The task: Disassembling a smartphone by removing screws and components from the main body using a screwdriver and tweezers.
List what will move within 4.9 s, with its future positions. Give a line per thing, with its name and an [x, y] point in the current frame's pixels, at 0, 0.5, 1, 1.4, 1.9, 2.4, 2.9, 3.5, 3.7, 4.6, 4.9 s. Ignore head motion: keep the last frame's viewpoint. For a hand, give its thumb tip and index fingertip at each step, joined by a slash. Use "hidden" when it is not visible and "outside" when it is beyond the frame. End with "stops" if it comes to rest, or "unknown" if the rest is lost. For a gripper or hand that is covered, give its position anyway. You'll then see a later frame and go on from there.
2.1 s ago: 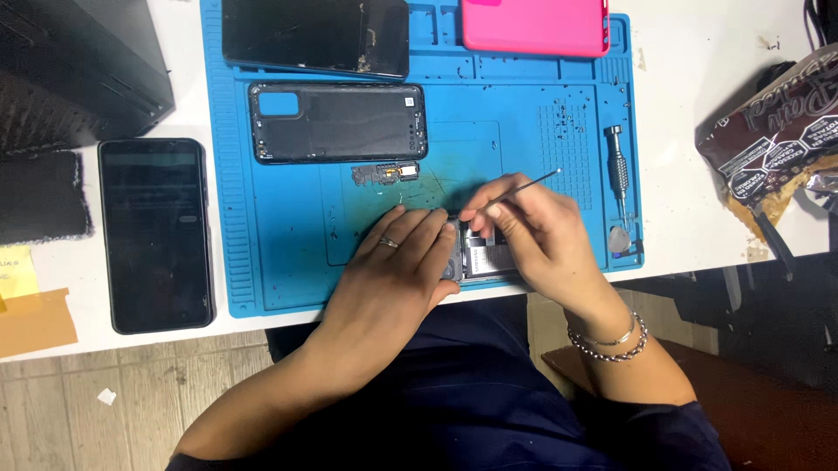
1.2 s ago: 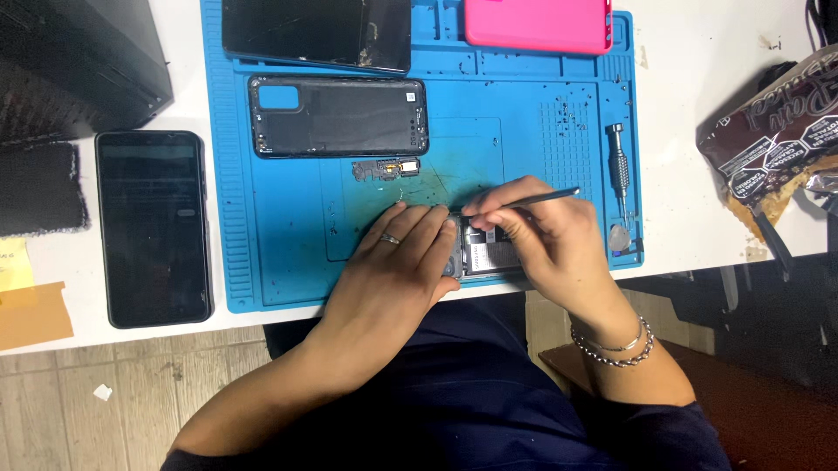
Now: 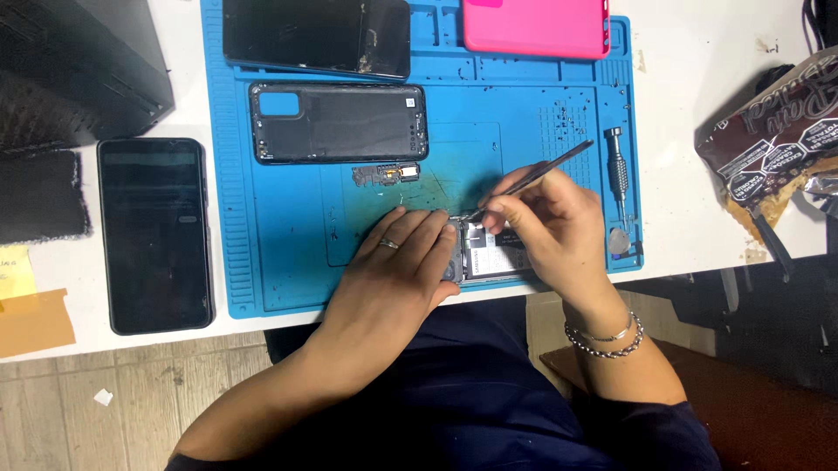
metal tweezers: [526, 181] [523, 173] [520, 169] [520, 174] [510, 207] [521, 171] [520, 239] [519, 269] [526, 265] [532, 247] [532, 248]
left hand: [452, 296]/[450, 230] [451, 297]/[450, 231] [452, 295]/[450, 231] [452, 296]/[450, 231] [453, 295]/[450, 230] [453, 297]/[451, 230] [455, 295]/[452, 231] [457, 292]/[453, 231] [454, 296]/[452, 231] [470, 289]/[454, 228] [468, 289]/[454, 228]
right hand: [490, 199]/[495, 198] [490, 192]/[492, 193] [490, 189]/[492, 192] [484, 200]/[482, 198] [481, 214]/[475, 218] [487, 190]/[481, 195] [477, 234]/[479, 220] [485, 255]/[485, 247] [485, 254]/[491, 243] [494, 250]/[501, 241] [495, 249]/[499, 241]

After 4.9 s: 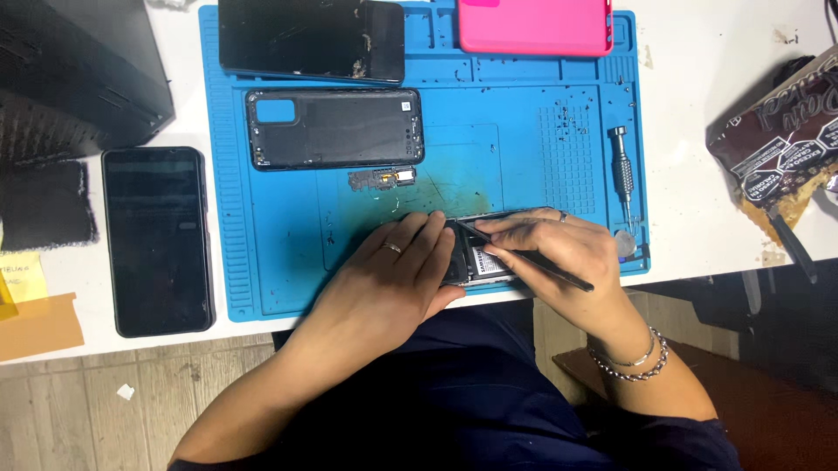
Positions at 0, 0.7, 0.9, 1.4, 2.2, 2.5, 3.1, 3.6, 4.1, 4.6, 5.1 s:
metal tweezers: [525, 255] [525, 258] [522, 265] [535, 235] [527, 204] [534, 190] [588, 244] [610, 261] [608, 262] [608, 259] [547, 191]
left hand: [463, 295]/[447, 235] [463, 295]/[447, 235] [463, 296]/[449, 236] [458, 299]/[449, 238] [451, 298]/[449, 241] [459, 306]/[448, 243] [445, 229]/[446, 237] [454, 230]/[455, 236] [456, 236]/[456, 237] [453, 242]/[455, 235] [468, 292]/[452, 226]
right hand: [487, 257]/[492, 248] [489, 256]/[493, 255] [491, 254]/[490, 253] [493, 245]/[494, 238] [491, 217]/[490, 216] [496, 203]/[506, 194] [553, 229]/[570, 233] [562, 236]/[578, 241] [561, 236]/[575, 243] [563, 235]/[576, 238] [511, 204]/[493, 207]

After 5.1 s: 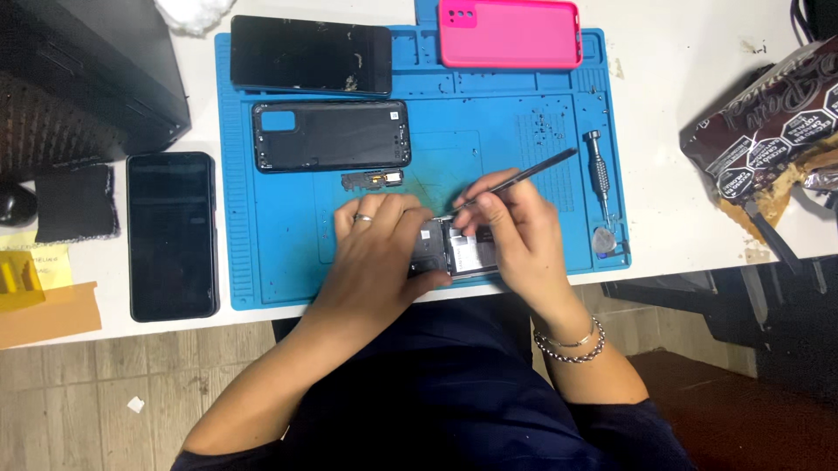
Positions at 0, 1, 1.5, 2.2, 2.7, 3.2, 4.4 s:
metal tweezers: [513, 181] [556, 302] [564, 315] [534, 321] [556, 317] [529, 323] [498, 284]
opened smartphone body with exposed battery: [445, 247] [468, 245] [473, 260] [481, 262] [479, 260] [476, 252] [469, 252]
left hand: [448, 281]/[432, 218] [469, 249]/[472, 227] [471, 261]/[478, 240] [470, 269]/[475, 243] [468, 268]/[470, 245] [461, 257]/[461, 241] [455, 259]/[451, 240]
right hand: [481, 193]/[466, 197] [514, 294]/[514, 277] [518, 307]/[516, 291] [498, 306]/[509, 302] [524, 306]/[523, 301] [530, 287]/[537, 282] [478, 274]/[495, 274]

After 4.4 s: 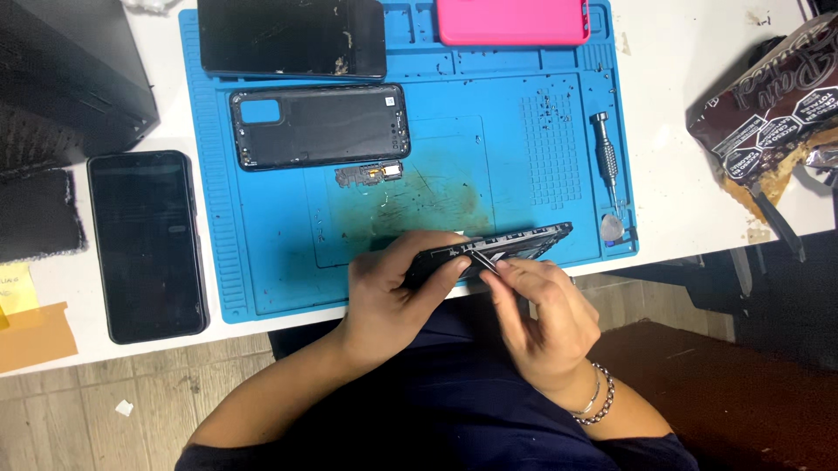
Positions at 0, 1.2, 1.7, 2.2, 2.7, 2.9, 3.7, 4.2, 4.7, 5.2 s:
metal tweezers: [508, 285] [507, 276] [507, 276] [513, 268] [512, 262] [510, 264] [508, 263] [510, 265] [511, 268] [511, 272]
right hand: [486, 275]/[505, 276] [497, 273]/[509, 275] [498, 271]/[503, 268] [512, 256]/[510, 269] [524, 258]/[513, 255] [524, 270]/[510, 263] [525, 269]/[505, 260] [519, 263]/[515, 256] [519, 270]/[514, 260] [514, 273]/[515, 269]

